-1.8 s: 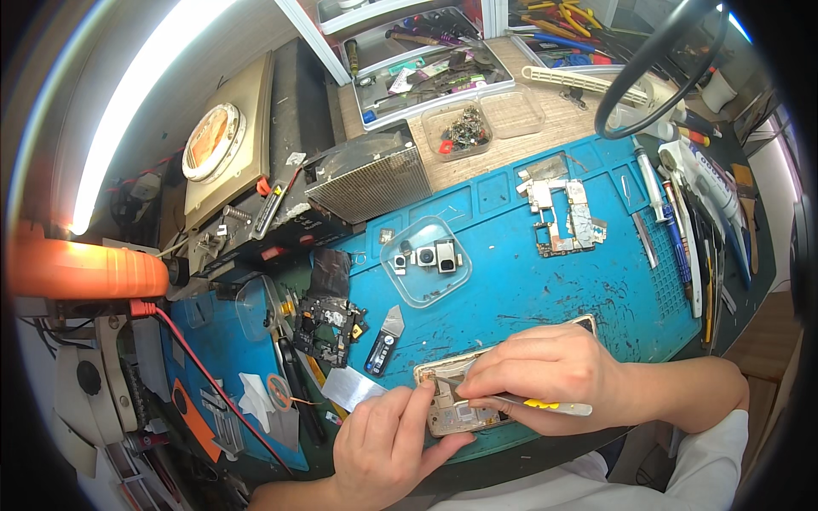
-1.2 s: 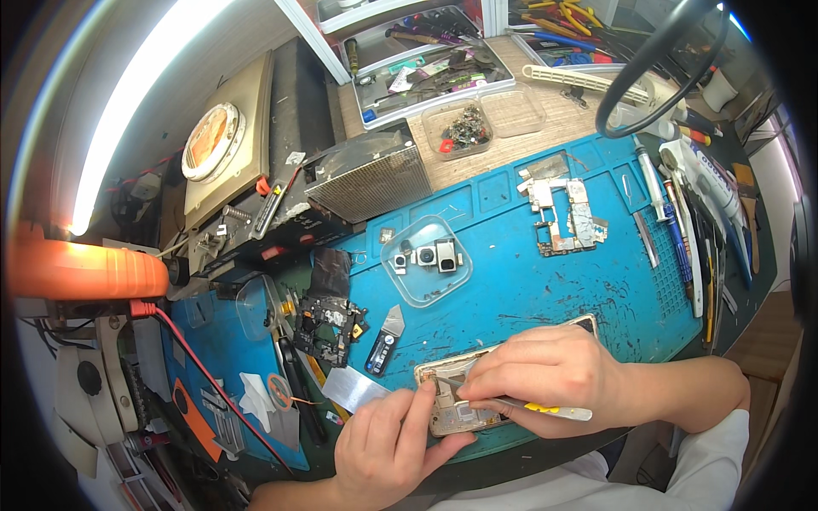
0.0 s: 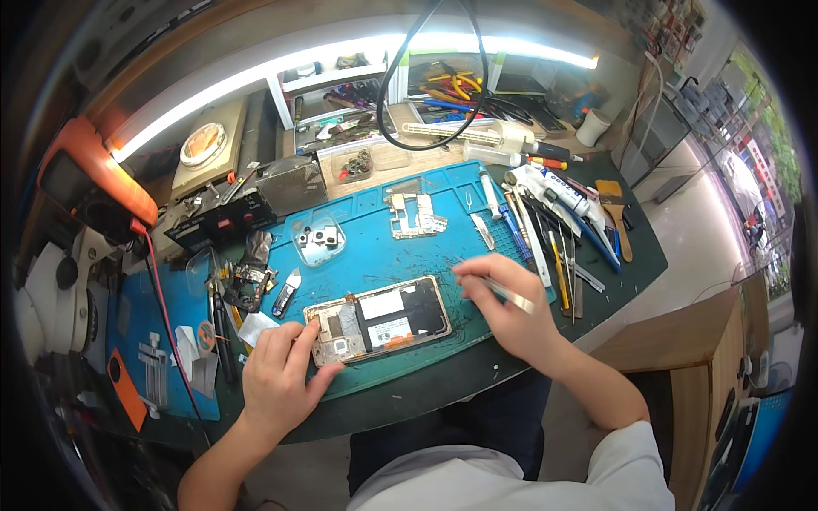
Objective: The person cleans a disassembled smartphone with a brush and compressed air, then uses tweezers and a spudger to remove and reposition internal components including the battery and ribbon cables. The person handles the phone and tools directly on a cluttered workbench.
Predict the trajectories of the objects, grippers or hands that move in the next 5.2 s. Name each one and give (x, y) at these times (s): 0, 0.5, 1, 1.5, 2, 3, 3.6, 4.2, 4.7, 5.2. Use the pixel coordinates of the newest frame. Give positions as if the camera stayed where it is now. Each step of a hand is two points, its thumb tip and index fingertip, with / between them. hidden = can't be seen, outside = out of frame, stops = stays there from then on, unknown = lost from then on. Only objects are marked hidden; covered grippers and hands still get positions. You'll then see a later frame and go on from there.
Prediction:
metal scalpel with yellow tape: (498, 289) (506, 302) (573, 263) (589, 259) stops
left hand: (335, 367)/(313, 325) (325, 361)/(312, 328) (312, 365)/(317, 344) (425, 355)/(420, 271) (412, 350)/(421, 273) (397, 343)/(396, 314) (400, 342)/(389, 320) (402, 343)/(408, 296) (404, 337)/(407, 285) (433, 377)/(443, 350)
right hand: (465, 283)/(458, 272) (493, 314)/(494, 290) (585, 266)/(572, 249) (594, 255)/(597, 245) (556, 250)/(559, 243) (485, 183)/(493, 188) (478, 190)/(484, 193) (472, 199)/(481, 204) (472, 199)/(479, 203) (478, 202)/(485, 209)

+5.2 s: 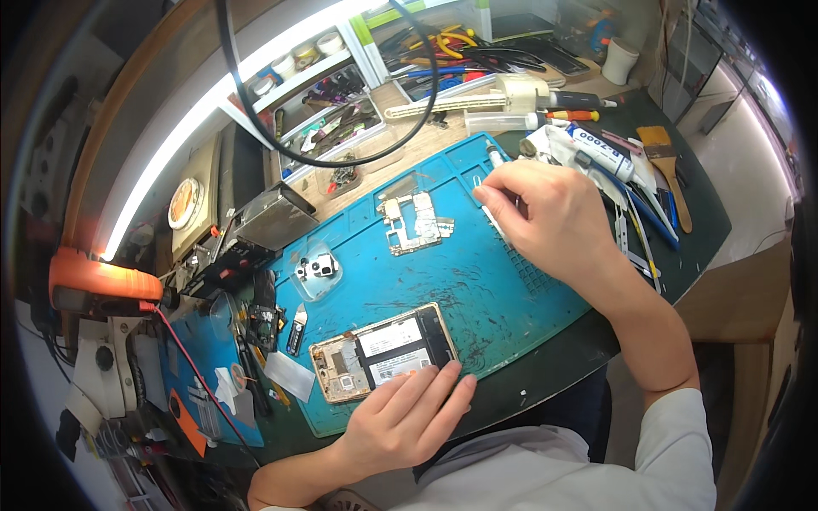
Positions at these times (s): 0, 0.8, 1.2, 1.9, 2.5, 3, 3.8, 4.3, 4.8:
silver and copper precision screwdriver: (542, 201) (542, 201) (542, 201) (565, 193) (411, 289) (417, 288) (404, 291) stops
left hand: (456, 400)/(462, 376) (460, 400)/(472, 380) (457, 399)/(472, 377) (462, 399)/(478, 376) (466, 406)/(483, 371) (463, 407)/(485, 374) (367, 329)/(344, 292) (302, 287)/(283, 257) (403, 322)/(404, 307)
right hand: (485, 192)/(498, 198) (556, 133)/(546, 123) (550, 141)/(558, 138) (559, 144)/(575, 152) (424, 296)/(406, 245) (428, 298)/(398, 263) (417, 299)/(366, 261) (413, 312)/(364, 260) (420, 301)/(363, 254)

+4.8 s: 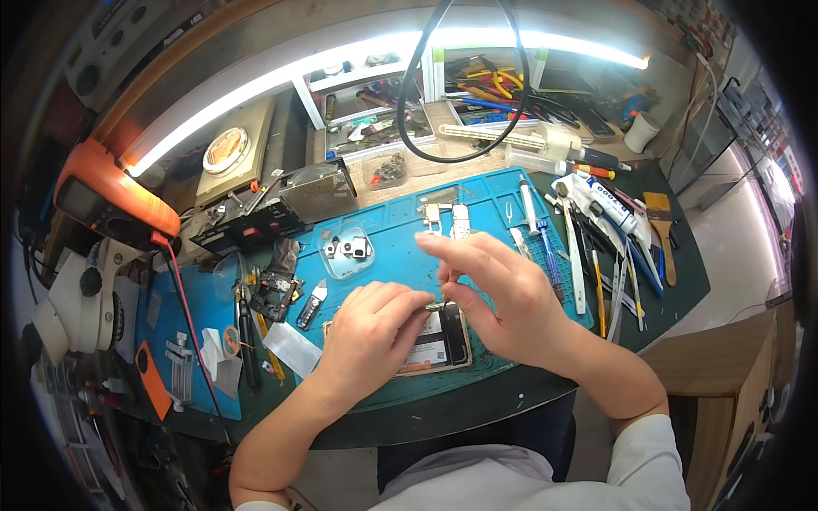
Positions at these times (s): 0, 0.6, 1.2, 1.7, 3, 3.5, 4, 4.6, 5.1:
silver and copper precision screwdriver: (450, 280) (464, 270) (465, 273) hidden hidden hidden hidden hidden (475, 283)
left hand: (422, 316)/(427, 301) (428, 313)/(430, 300) (435, 313)/(432, 303) (430, 312)/(425, 304) (428, 309)/(427, 296) (421, 315)/(423, 297) (401, 278)/(402, 267) (432, 297)/(432, 287) (405, 281)/(408, 271)
right hand: (453, 294)/(425, 239) (465, 282)/(437, 222) (459, 284)/(435, 238) (448, 307)/(426, 262) (452, 299)/(432, 252) (467, 290)/(431, 258) (456, 301)/(431, 255) (458, 292)/(432, 244) (465, 290)/(443, 239)

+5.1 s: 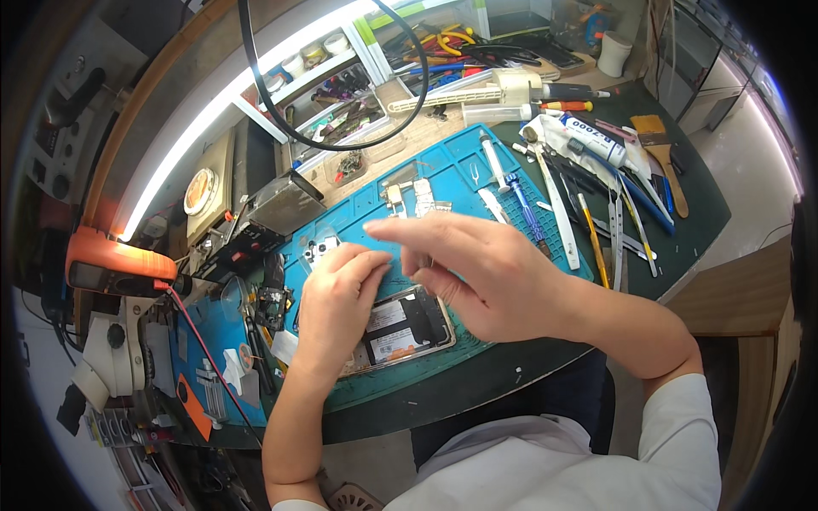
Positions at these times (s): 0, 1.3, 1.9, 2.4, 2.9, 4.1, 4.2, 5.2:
silver and copper precision screwdriver: (423, 263) (423, 286) (423, 285) (423, 284) (417, 278) hidden hidden (412, 282)
left hand: (383, 270)/(382, 259) (320, 242)/(342, 276) (433, 304)/(418, 235) (431, 310)/(405, 222) (423, 302)/(416, 291) (423, 323)/(407, 241) (417, 314)/(406, 234) (418, 329)/(418, 293)
right hand: (421, 271)/(369, 228) (436, 285)/(374, 261) (415, 309)/(364, 275) (419, 298)/(359, 259) (425, 275)/(370, 241) (410, 311)/(356, 277) (408, 299)/(349, 270) (425, 285)/(361, 250)

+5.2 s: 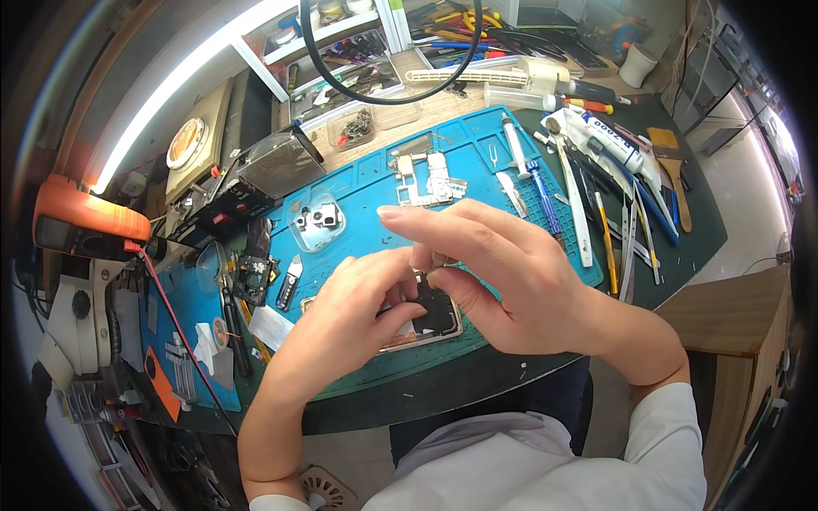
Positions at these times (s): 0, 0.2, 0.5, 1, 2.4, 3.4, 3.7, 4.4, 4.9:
silver and copper precision screwdriver: (435, 261) (433, 262) hidden hidden hidden hidden hidden (426, 320) (478, 264)
left hand: (419, 314)/(422, 275) (416, 312)/(419, 277) (417, 298)/(403, 271) (417, 303)/(412, 267) (425, 340)/(418, 323) (444, 346)/(432, 264) (446, 337)/(434, 256) (452, 351)/(433, 304) (404, 290)/(394, 285)
right hand: (442, 266)/(384, 217) (437, 276)/(384, 220) (432, 278)/(377, 229) (433, 273)/(379, 228) (436, 322)/(372, 283) (435, 325)/(376, 301) (432, 323)/(380, 303) (433, 329)/(371, 290) (459, 277)/(416, 212)

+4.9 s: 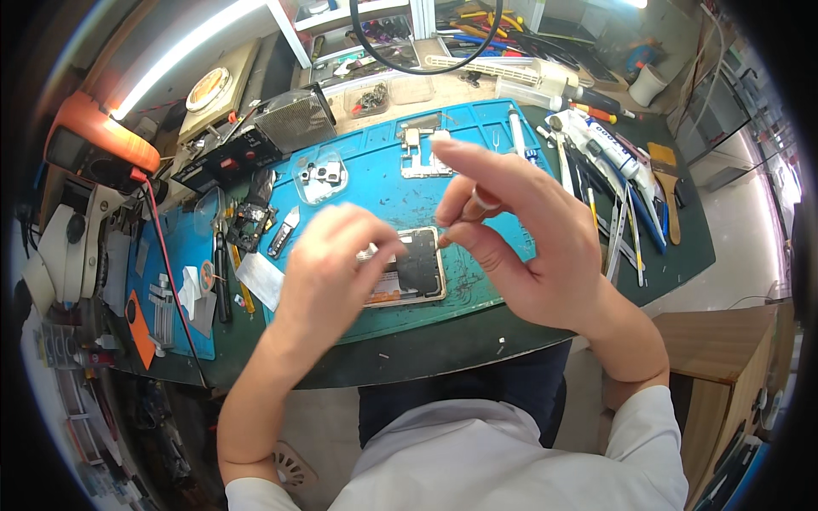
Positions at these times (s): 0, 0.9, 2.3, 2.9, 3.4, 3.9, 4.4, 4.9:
silver and copper precision screwdriver: (470, 212) (436, 275) (432, 259) (487, 177) (501, 183) (512, 187) stops
left hand: (395, 251)/(386, 244) (422, 277)/(436, 225) (458, 311)/(452, 242) (376, 210)/(373, 201) (415, 252)/(402, 195) (410, 244)/(404, 193) (405, 235)/(383, 247) (416, 238)/(402, 248)
right hand: (450, 231)/(421, 154) (442, 284)/(409, 246) (453, 269)/(404, 222) (491, 201)/(482, 139) (472, 217)/(443, 186) (455, 233)/(425, 203) (457, 225)/(426, 203) (435, 236)/(432, 225)

